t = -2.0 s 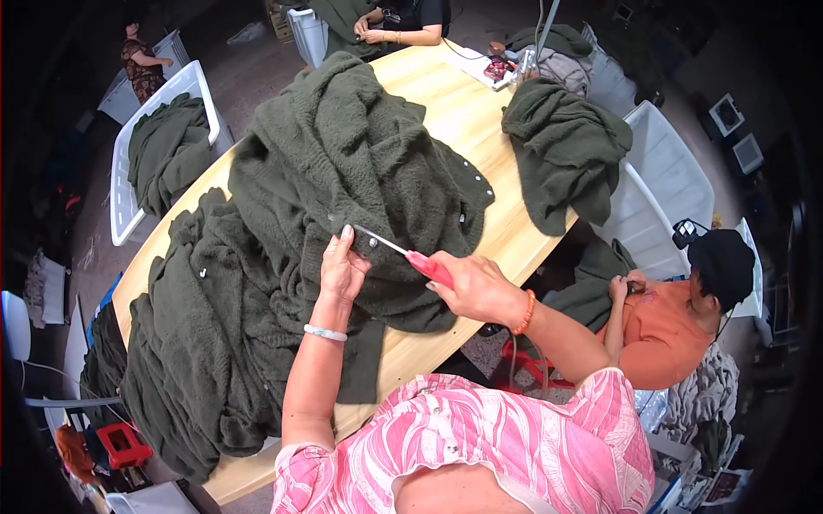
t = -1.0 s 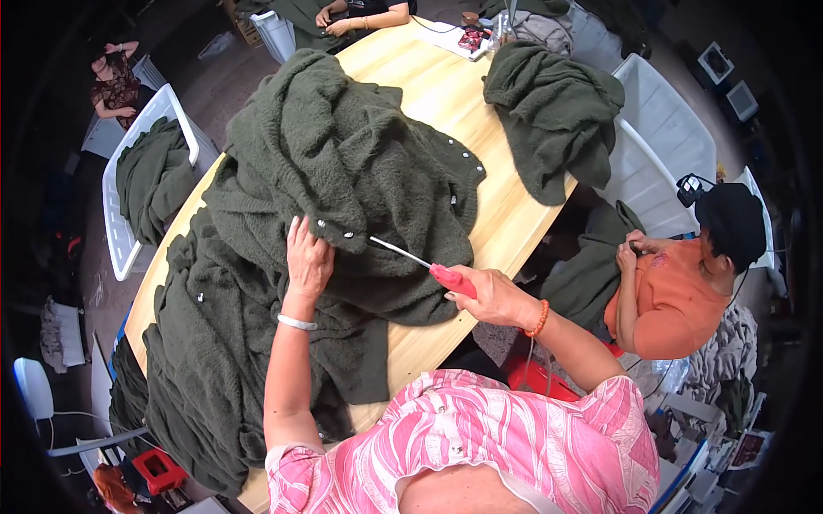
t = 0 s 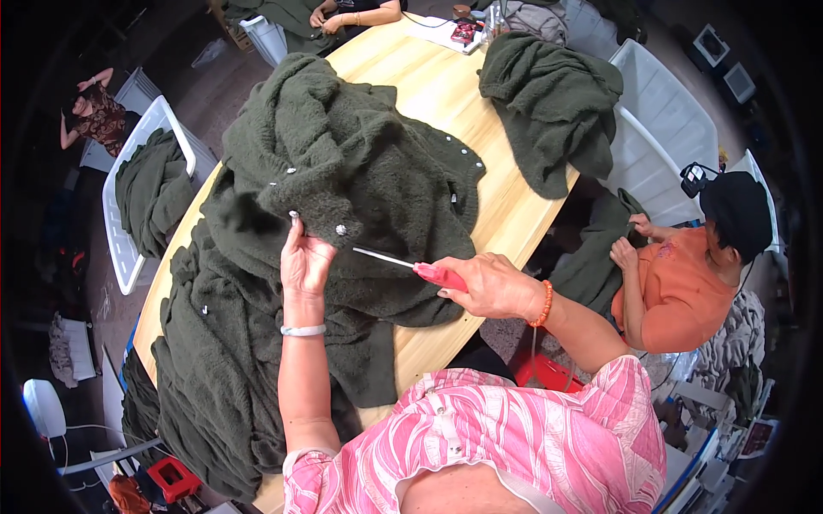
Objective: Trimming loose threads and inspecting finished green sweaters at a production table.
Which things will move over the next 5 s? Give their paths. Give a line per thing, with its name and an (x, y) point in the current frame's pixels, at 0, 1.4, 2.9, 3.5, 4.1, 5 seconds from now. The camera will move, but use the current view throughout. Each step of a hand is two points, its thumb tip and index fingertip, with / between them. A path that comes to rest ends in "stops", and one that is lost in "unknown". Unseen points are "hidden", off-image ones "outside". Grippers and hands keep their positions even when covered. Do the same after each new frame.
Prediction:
red-handled air gun with metal nozzle: (433, 274) (420, 271) (411, 235) (454, 258) (425, 205) (415, 173)
left hand: (291, 217)/(297, 202) (345, 264)/(351, 262) (458, 363)/(463, 350) (269, 125)/(270, 136) (336, 166)/(334, 171) (268, 138)/(280, 143)
right hand: (443, 290)/(439, 265) (433, 291)/(427, 267) (414, 273)/(417, 234) (458, 275)/(460, 259) (438, 222)/(439, 202) (425, 191)/(424, 174)

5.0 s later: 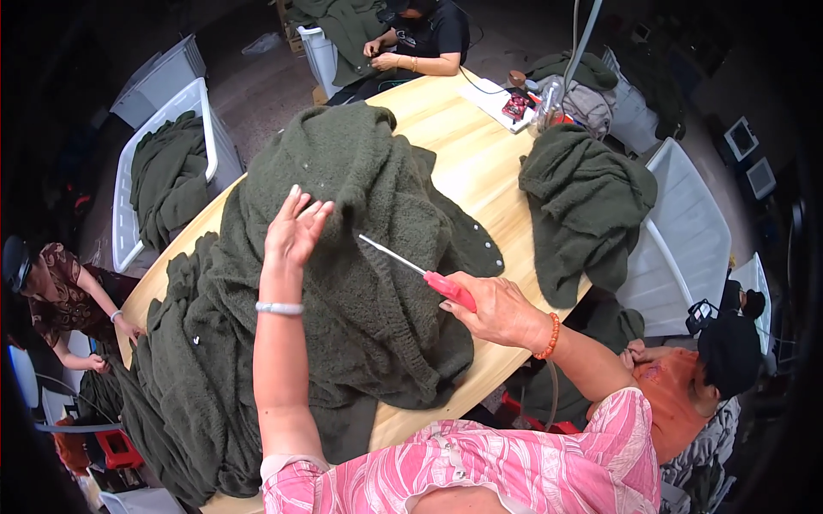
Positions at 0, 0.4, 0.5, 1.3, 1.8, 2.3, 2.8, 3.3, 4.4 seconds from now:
red-handled air gun with metal nozzle: (442, 285) (428, 227) (415, 218) (380, 210) (366, 184) (353, 203) (447, 247) (451, 271) (581, 153)
dark green buttoned sweater: (350, 238) (352, 237) (348, 236) (351, 239) (351, 239) (350, 245) (340, 235) (345, 239) (461, 136)
left hand: (298, 189)/(309, 194) (322, 178)/(319, 178) (323, 177)/(321, 180) (297, 188)/(308, 184) (299, 177)/(303, 176) (295, 181)/(300, 181) (370, 237)/(377, 215) (346, 229)/(344, 218) (431, 290)/(437, 275)
right hand: (448, 308)/(451, 288) (436, 250)/(442, 232) (429, 240)/(437, 224) (400, 229)/(408, 216) (382, 201)/(391, 190) (375, 220)/(385, 211) (457, 266)/(460, 248) (466, 296)/(471, 275) (582, 142)/(581, 132)

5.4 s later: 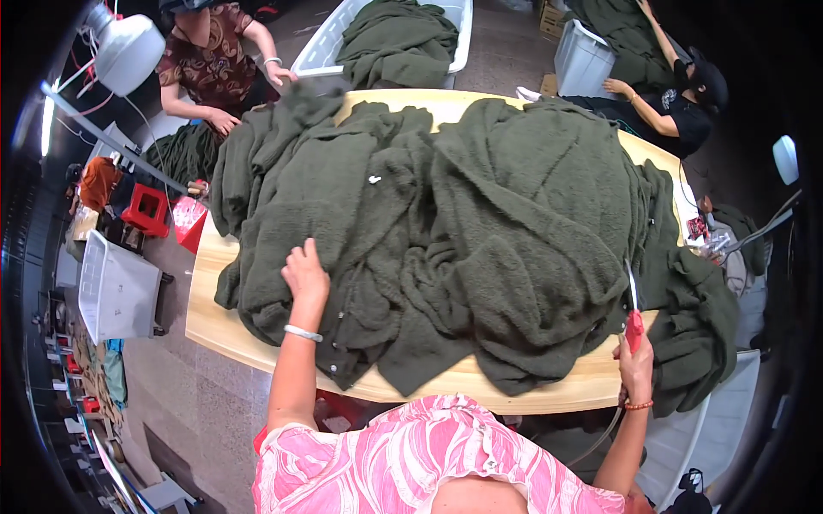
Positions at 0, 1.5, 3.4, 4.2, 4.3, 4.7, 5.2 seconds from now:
red-handled air gun with metal nozzle: (634, 326) (450, 263) (533, 327) (452, 305) (458, 312) (433, 331) (454, 362)
dark green buttoned sweater: (306, 231) (379, 264) (364, 246) (365, 306) stops
left hand: (336, 261)/(327, 234) (295, 230)/(283, 229) (436, 261)/(440, 259) (360, 255)/(356, 231) (393, 290)/(393, 265) (389, 311)/(396, 291) (406, 344)/(415, 318)
right hand: (630, 344)/(634, 335) (442, 274)/(448, 262) (520, 336)/(528, 318) (441, 320)/(451, 296) (447, 327)/(455, 304) (432, 349)/(443, 337) (454, 380)/(467, 370)

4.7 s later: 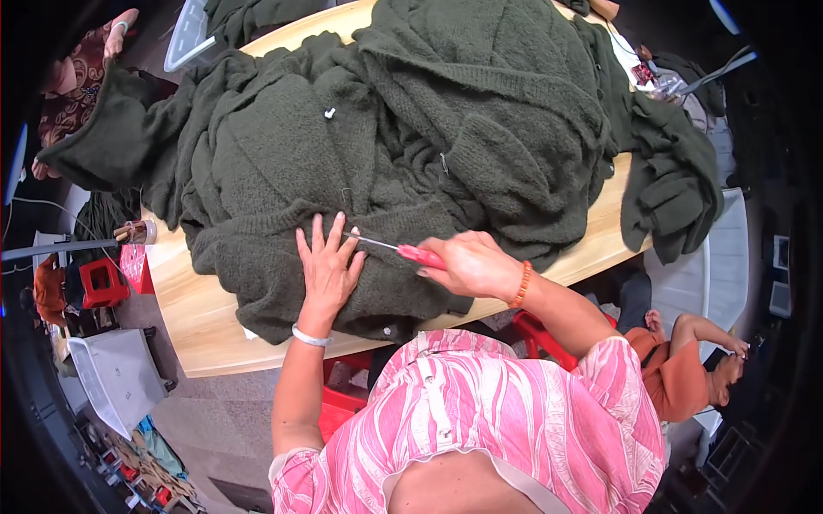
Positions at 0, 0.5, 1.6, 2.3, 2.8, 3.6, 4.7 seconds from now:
red-handled air gun with metal nozzle: (417, 254) (454, 276) (469, 302) (449, 280) (281, 215) (569, 193) (498, 244)
dark green buttoned sweater: (328, 263) (328, 263) (328, 263) (321, 271) (298, 277) (328, 224) (374, 242)
left hand: (358, 257)/(354, 232) (393, 281)/(388, 250) (393, 284)/(391, 258) (367, 263)/(356, 244) (204, 272)/(199, 264) (334, 257)/(328, 239) (378, 255)/(370, 240)
right hand: (426, 274)/(430, 255) (465, 294)/(471, 277) (477, 320)/(486, 307) (451, 302)/(461, 288) (304, 229)/(305, 217) (564, 213)/(565, 199) (504, 258)/(509, 245)

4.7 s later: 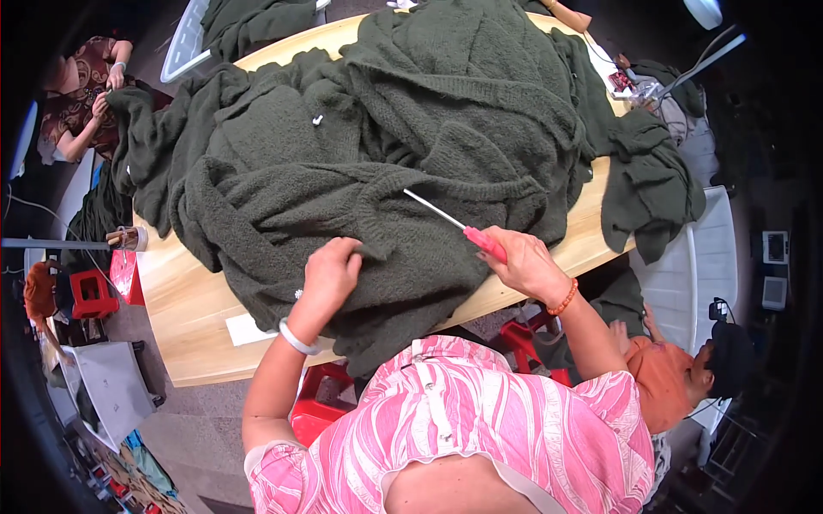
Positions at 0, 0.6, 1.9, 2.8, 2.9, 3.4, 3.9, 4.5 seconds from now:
red-handled air gun with metal nozzle: (480, 240) (424, 245) (438, 263) (409, 309) (417, 289) (427, 266) (431, 290) (433, 274)
left hand: (363, 256)/(356, 241) (330, 230)/(334, 227) (301, 298)/(288, 271) (307, 284)/(309, 279) (315, 278)/(302, 263) (341, 250)/(323, 234) (343, 248)/(344, 241) (338, 250)/(337, 249)
right hand: (486, 254)/(490, 242) (441, 262)/(449, 251) (447, 277)/(447, 262) (431, 312)/(426, 297) (432, 300)/(430, 287) (441, 274)/(440, 262) (449, 299)/(452, 288) (448, 282)/(448, 270)

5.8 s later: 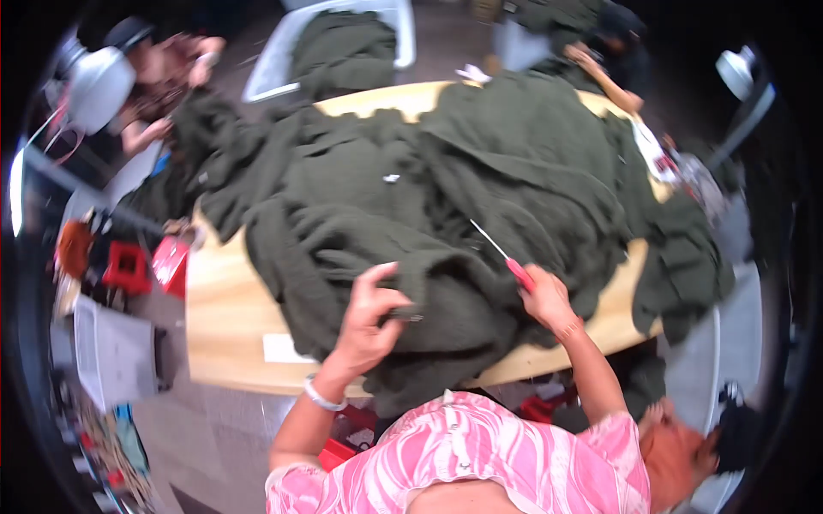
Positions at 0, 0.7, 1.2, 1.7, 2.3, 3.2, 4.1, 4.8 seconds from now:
red-handled air gun with metal nozzle: (518, 272) (455, 266) (438, 233) (422, 229) (462, 253) (499, 310) (496, 302) (528, 326)
dark green buttoned sweater: (386, 289) (289, 345) (101, 363) (210, 258) (218, 247) stops
dark green buttoned sweater: (354, 167) (354, 167) (354, 167) (354, 167) (354, 167) (349, 253) (353, 238) (381, 249)
left hand: (401, 316)/(406, 307) (163, 378)/(156, 366) unknown
right hand: (522, 290)/(520, 279) (440, 301)/(425, 269) (428, 253)/(423, 241) (411, 241)/(414, 237) (454, 263)/(454, 254) (498, 322)/(499, 312) (496, 316)/(499, 309) (524, 336)/(528, 330)

